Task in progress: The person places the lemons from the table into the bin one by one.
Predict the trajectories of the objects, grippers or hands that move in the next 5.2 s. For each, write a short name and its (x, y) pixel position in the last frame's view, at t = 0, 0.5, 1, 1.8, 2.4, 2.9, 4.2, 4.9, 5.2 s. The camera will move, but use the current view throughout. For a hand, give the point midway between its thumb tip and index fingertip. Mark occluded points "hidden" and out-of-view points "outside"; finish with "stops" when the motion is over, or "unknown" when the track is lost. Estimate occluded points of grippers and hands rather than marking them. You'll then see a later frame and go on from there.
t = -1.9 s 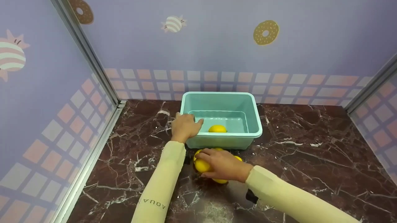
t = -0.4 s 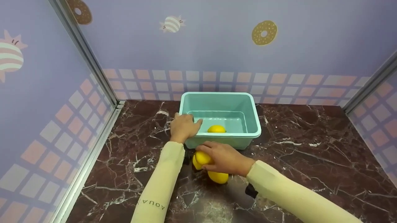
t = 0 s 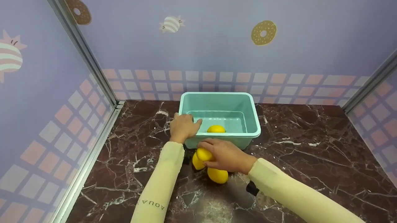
yellow lemon: (205, 154) (207, 150) (208, 146) (209, 141) (212, 135) (214, 130) (215, 125) (216, 122) (217, 122)
right hand: (199, 152) (200, 147) (200, 144) (201, 138) (204, 131) (206, 127) (208, 122) stops

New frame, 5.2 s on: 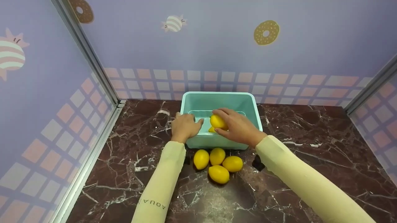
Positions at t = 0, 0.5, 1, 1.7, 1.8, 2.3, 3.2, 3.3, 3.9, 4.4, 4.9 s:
yellow lemon: (218, 121) (219, 120) (221, 117) (223, 115) (222, 115) (222, 114) (220, 115) (220, 115) (220, 114) stops
right hand: (211, 119) (212, 117) (214, 114) (216, 112) stops

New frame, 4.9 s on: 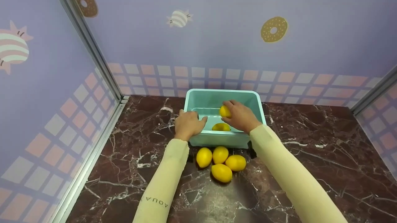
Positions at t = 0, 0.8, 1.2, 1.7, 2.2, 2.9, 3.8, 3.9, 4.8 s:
yellow lemon: (226, 111) (227, 112) (235, 121) stops
right hand: (220, 109) (221, 109) (222, 109) (220, 110) (218, 110) (214, 112) (213, 115) (213, 115) (211, 120)

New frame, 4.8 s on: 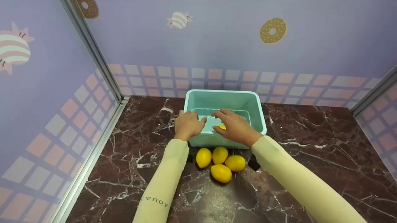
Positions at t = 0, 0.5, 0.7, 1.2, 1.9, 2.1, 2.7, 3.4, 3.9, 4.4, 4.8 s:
right hand: (210, 120) (207, 123) (206, 123) (206, 126) (203, 130) (203, 133) (202, 139) (199, 147) (198, 153) (200, 155) (200, 156)

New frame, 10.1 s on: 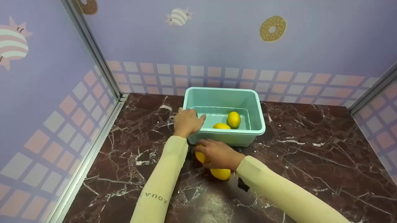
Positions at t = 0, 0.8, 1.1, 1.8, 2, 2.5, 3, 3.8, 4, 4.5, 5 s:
yellow lemon: (202, 155) (202, 155) (202, 155) (202, 151) (202, 150) (201, 149) (200, 148) (203, 143) (203, 142) (208, 137) (213, 131)
right hand: (197, 155) (196, 154) (196, 153) (197, 150) (197, 150) (196, 149) (195, 149) (197, 145) (198, 144) (202, 137) (207, 131)

